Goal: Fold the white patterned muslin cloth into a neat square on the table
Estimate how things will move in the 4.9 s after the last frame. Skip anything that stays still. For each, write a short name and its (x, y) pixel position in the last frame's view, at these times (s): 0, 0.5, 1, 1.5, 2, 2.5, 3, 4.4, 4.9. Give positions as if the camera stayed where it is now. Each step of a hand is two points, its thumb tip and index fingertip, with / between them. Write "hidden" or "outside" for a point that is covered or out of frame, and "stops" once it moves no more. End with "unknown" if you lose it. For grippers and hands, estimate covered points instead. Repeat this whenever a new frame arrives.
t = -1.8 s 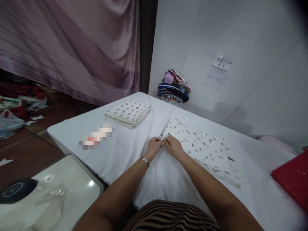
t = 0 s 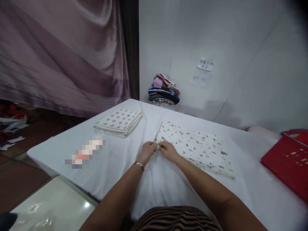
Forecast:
right hand: (161, 147)/(158, 148) (228, 170)/(224, 170) (233, 168)/(238, 175) (231, 170)/(238, 173) (235, 165)/(238, 165) (230, 172)/(235, 173) (230, 171)/(234, 173) (238, 169)/(238, 170) (242, 166)/(243, 166)

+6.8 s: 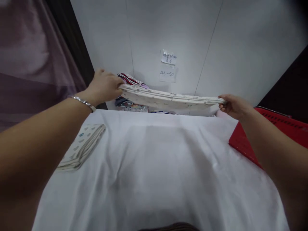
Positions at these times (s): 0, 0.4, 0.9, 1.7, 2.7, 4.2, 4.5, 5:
white muslin cloth with small mixed prints: (170, 103) (169, 136) (172, 151) (161, 162) (158, 153) (167, 153) (170, 152) (170, 151)
left hand: (122, 90)/(124, 88) (131, 147)/(135, 147) (122, 173)/(130, 172) (125, 167)/(127, 162) (138, 168)/(136, 157) (150, 152)/(147, 144) stops
right hand: (221, 98)/(218, 98) (203, 144)/(204, 146) (215, 166)/(215, 169) (176, 164)/(174, 155) (136, 137)/(138, 132) (169, 137)/(170, 132) (195, 132)/(196, 130) (193, 132)/(195, 132)

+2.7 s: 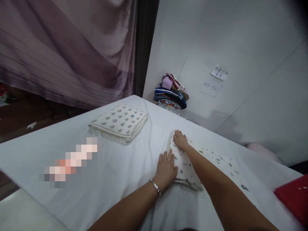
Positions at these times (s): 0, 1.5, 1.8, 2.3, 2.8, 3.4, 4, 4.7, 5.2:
left hand: (177, 167)/(174, 155) (189, 156)/(185, 147) (188, 157)/(185, 149) (187, 157)/(183, 148) (187, 157)/(183, 148) (191, 146)/(186, 136) (189, 145)/(184, 136) (187, 153)/(184, 143) (185, 160)/(182, 149)
right hand: (174, 136)/(175, 132) (207, 150)/(207, 145) (235, 157)/(234, 155) (231, 156)/(232, 156) (231, 156)/(232, 152) (210, 152)/(210, 145) (219, 155)/(221, 151) (228, 170)/(230, 163) (232, 180)/(233, 172)

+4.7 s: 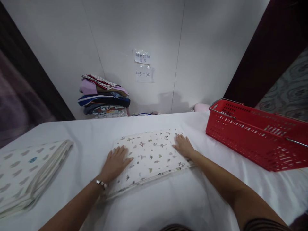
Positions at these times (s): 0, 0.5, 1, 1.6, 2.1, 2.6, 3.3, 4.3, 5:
left hand: (130, 157)/(128, 148) (128, 168)/(126, 156) (132, 183)/(133, 172) (137, 188)/(138, 183) (146, 182)/(147, 180) (147, 184)/(148, 178) (146, 181)/(146, 178) (144, 181)/(145, 180) (142, 183)/(144, 181)
right hand: (173, 144)/(175, 136) (177, 151)/(179, 142) (177, 160)/(174, 154) (168, 176)/(164, 172) (166, 173)/(163, 174) (166, 176)/(164, 174) (167, 174)/(163, 172) (166, 173)/(162, 173) (169, 175)/(163, 174)

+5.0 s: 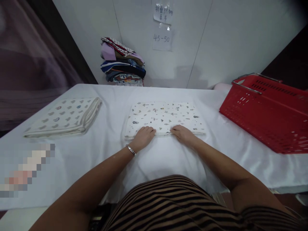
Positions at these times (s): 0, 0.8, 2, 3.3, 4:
left hand: (152, 134)/(154, 134) (153, 134)/(156, 130) (157, 133)/(162, 131) (156, 136)/(160, 134) (157, 139)/(159, 138)
right hand: (174, 133)/(169, 133) (175, 132)/(169, 129) (202, 130)/(197, 127) (200, 134)/(193, 124) (171, 140)/(167, 131)

